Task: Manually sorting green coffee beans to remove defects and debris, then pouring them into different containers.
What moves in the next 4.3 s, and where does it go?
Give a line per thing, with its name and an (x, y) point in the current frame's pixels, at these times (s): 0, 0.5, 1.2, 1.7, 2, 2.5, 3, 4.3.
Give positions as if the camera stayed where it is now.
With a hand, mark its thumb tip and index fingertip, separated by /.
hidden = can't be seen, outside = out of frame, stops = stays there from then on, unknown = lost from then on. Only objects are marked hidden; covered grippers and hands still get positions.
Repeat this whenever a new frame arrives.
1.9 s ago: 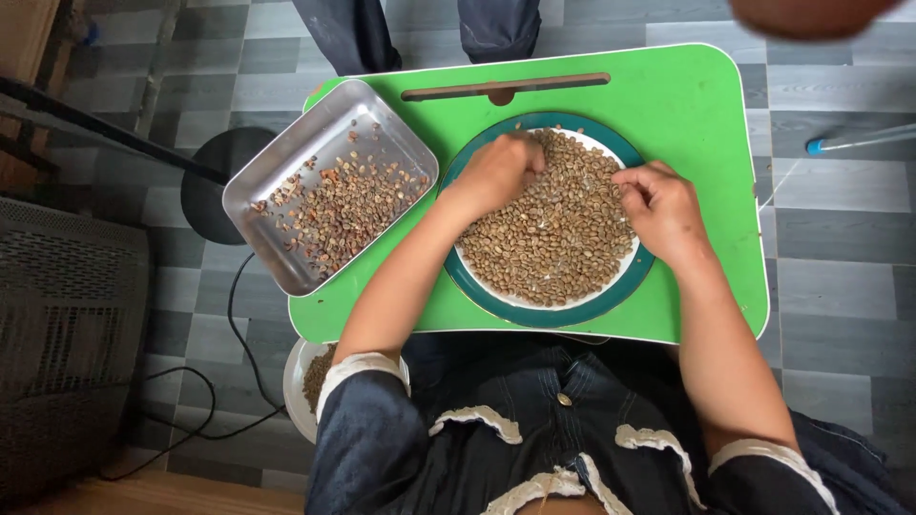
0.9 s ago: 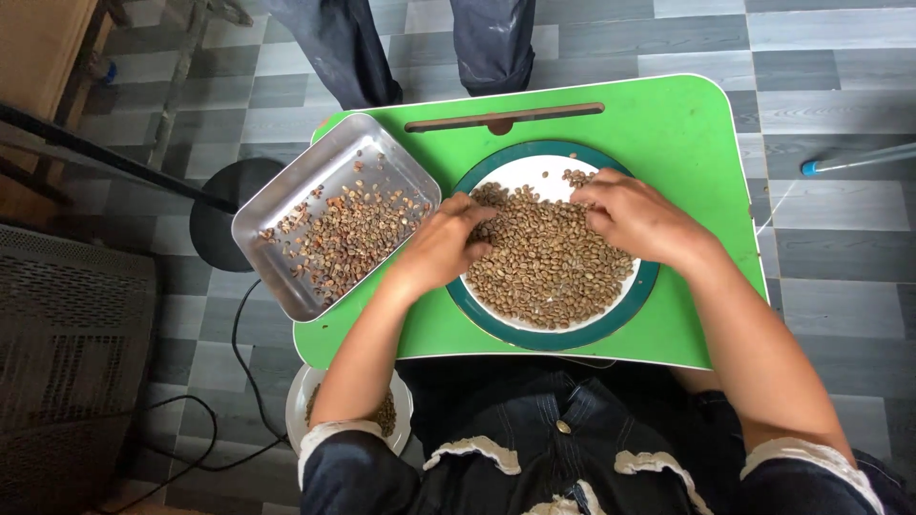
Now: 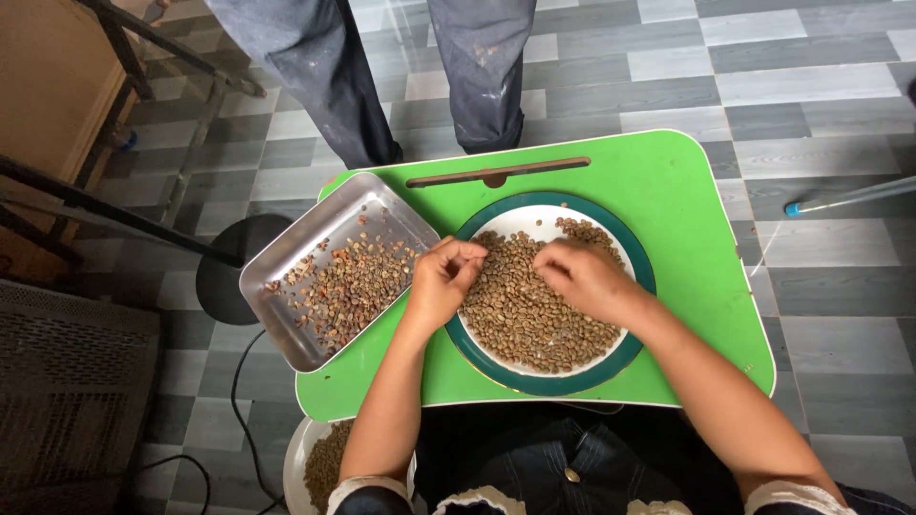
left hand: (479, 264)/(484, 255) (512, 257)/(515, 250) (466, 251)/(476, 243) (538, 257)/(548, 253) (535, 259)/(535, 253) (433, 262)/(435, 249) (509, 278)/(517, 275) (538, 287)/(548, 285)
right hand: (544, 272)/(537, 270) (522, 262)/(501, 242) (598, 230)/(579, 221) (582, 252)/(567, 247) (585, 253)/(570, 246) (566, 285)/(553, 270) (574, 281)/(561, 281) (579, 275)/(569, 269)

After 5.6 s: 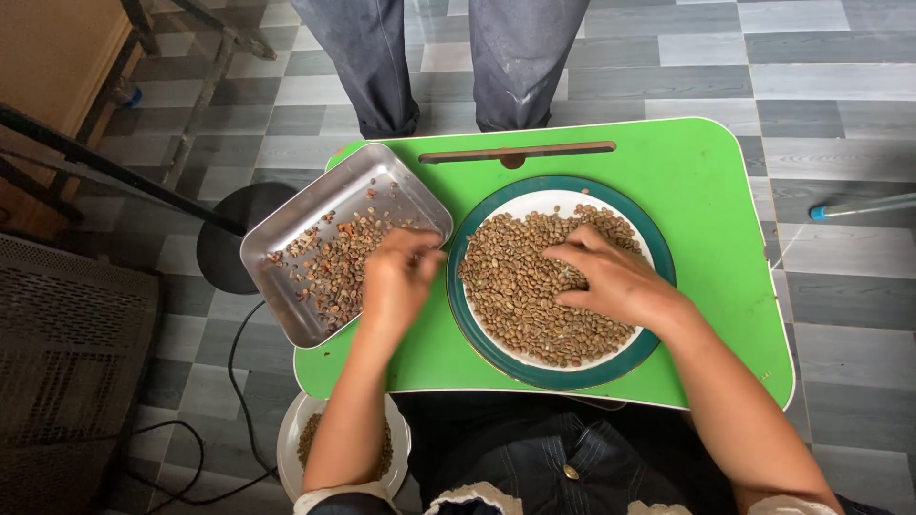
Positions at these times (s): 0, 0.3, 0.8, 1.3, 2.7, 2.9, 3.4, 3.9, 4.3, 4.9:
left hand: (442, 255)/(440, 244) (489, 276)/(495, 266) (479, 269)/(485, 262) (536, 288)/(543, 274) (509, 270)/(515, 257) (502, 289)/(509, 280) (512, 273)/(518, 275) (474, 263)/(495, 244) (361, 267)/(346, 240) (486, 308)/(494, 295)
right hand: (564, 300)/(550, 257) (576, 267)/(568, 264) (577, 274)/(566, 265) (611, 237)/(596, 230) (584, 293)/(560, 283) (571, 287)/(550, 282) (578, 276)/(568, 272) (528, 271)/(487, 250) (630, 309)/(616, 272) (583, 314)/(583, 318)

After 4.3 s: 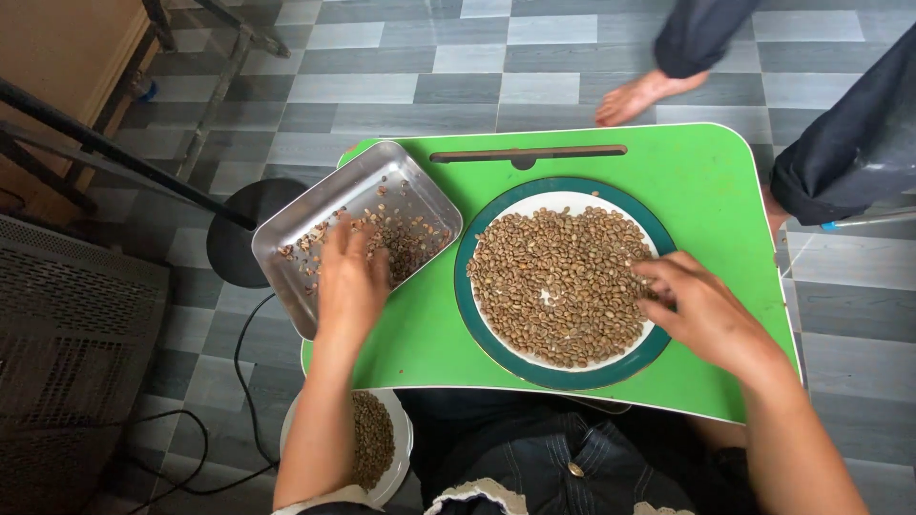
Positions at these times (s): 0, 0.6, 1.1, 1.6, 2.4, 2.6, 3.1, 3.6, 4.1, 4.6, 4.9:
green lap table: (552, 262) (552, 262) (552, 262) (552, 262) (552, 262) (552, 262) (576, 275) (573, 270) (576, 259) (577, 243) (570, 245)
left hand: (382, 256)/(368, 228) (503, 302)/(511, 290) (499, 309)/(504, 300) (495, 303)/(498, 296) (410, 375)/(413, 366) (331, 402)/(321, 384) (311, 314)/(339, 308) (314, 313)/(340, 310) (325, 317)/(342, 310) stops
right hand: (648, 309)/(636, 273) (600, 313)/(599, 317) (600, 334)/(597, 286) (654, 296)/(665, 238) (763, 432)/(756, 430) (876, 330)/(827, 334) (805, 268)/(801, 287) (788, 230)/(790, 241) (805, 240)/(806, 248) (701, 396)/(706, 388) (647, 387)/(637, 376)

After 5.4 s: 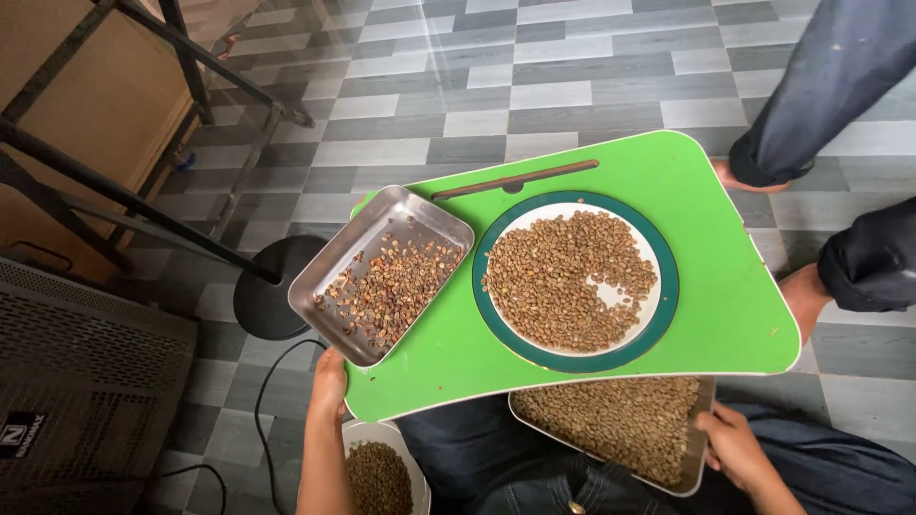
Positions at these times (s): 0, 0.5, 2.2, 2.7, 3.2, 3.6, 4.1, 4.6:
green lap table: (558, 275) (570, 275) (578, 279) (568, 286) (554, 301) stops
teal-rimmed plate: (575, 282) (575, 282) (575, 282) (575, 282) (575, 282) (562, 301) (518, 357) (384, 345)
metal tray full of coffee beans: (615, 421) (614, 430) hidden hidden (772, 318) (768, 319) (767, 324) (659, 298)
left hand: (343, 346)/(357, 347) (346, 343)/(363, 346) (741, 337)/(745, 308) (714, 420)/(736, 396) (504, 435)/(523, 445) (496, 347)/(499, 332) (452, 417)/(461, 393) (308, 426)/(322, 393)
right hand: (702, 424)/(688, 418) (706, 443)/(694, 437) unknown

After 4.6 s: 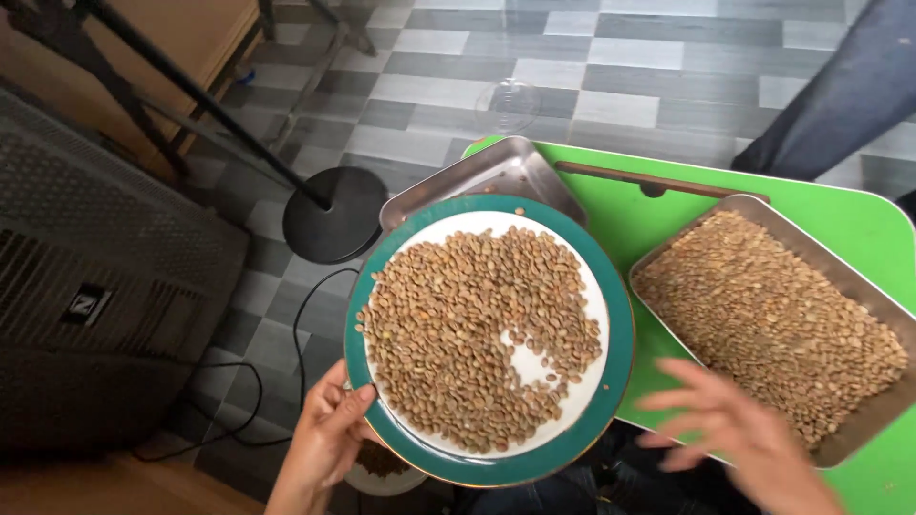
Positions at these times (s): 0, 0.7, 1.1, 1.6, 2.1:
teal-rimmed plate: (490, 339) (473, 310) (535, 289) (548, 285) (537, 237)
white plate: (384, 463) (384, 463) (358, 454) (298, 450) (295, 403)
left hand: (370, 390)/(383, 357) (348, 466)/(347, 497) (323, 470)/(337, 484) (273, 477)/(282, 462) (233, 372)/(248, 357)
right hand: (698, 417)/(669, 363) (588, 363)/(570, 314) (644, 356)/(626, 313) (654, 344)/(634, 305) (657, 279)/(634, 240)

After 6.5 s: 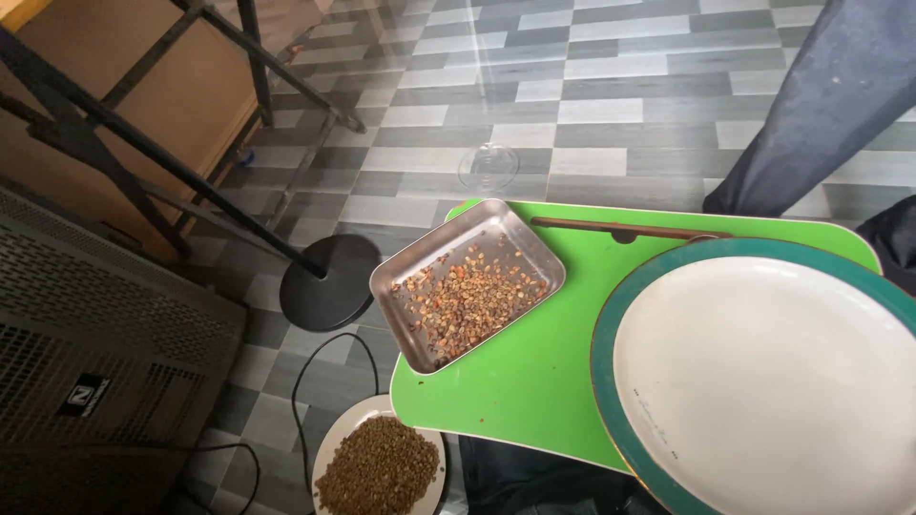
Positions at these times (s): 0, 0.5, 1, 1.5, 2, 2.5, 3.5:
teal-rimmed plate: hidden hidden (701, 392) (570, 421) (545, 426) (651, 380) (647, 368)
metal tray full of coffee beans: hidden (693, 241) (693, 241) (693, 241) (791, 346) (839, 325) (779, 310)

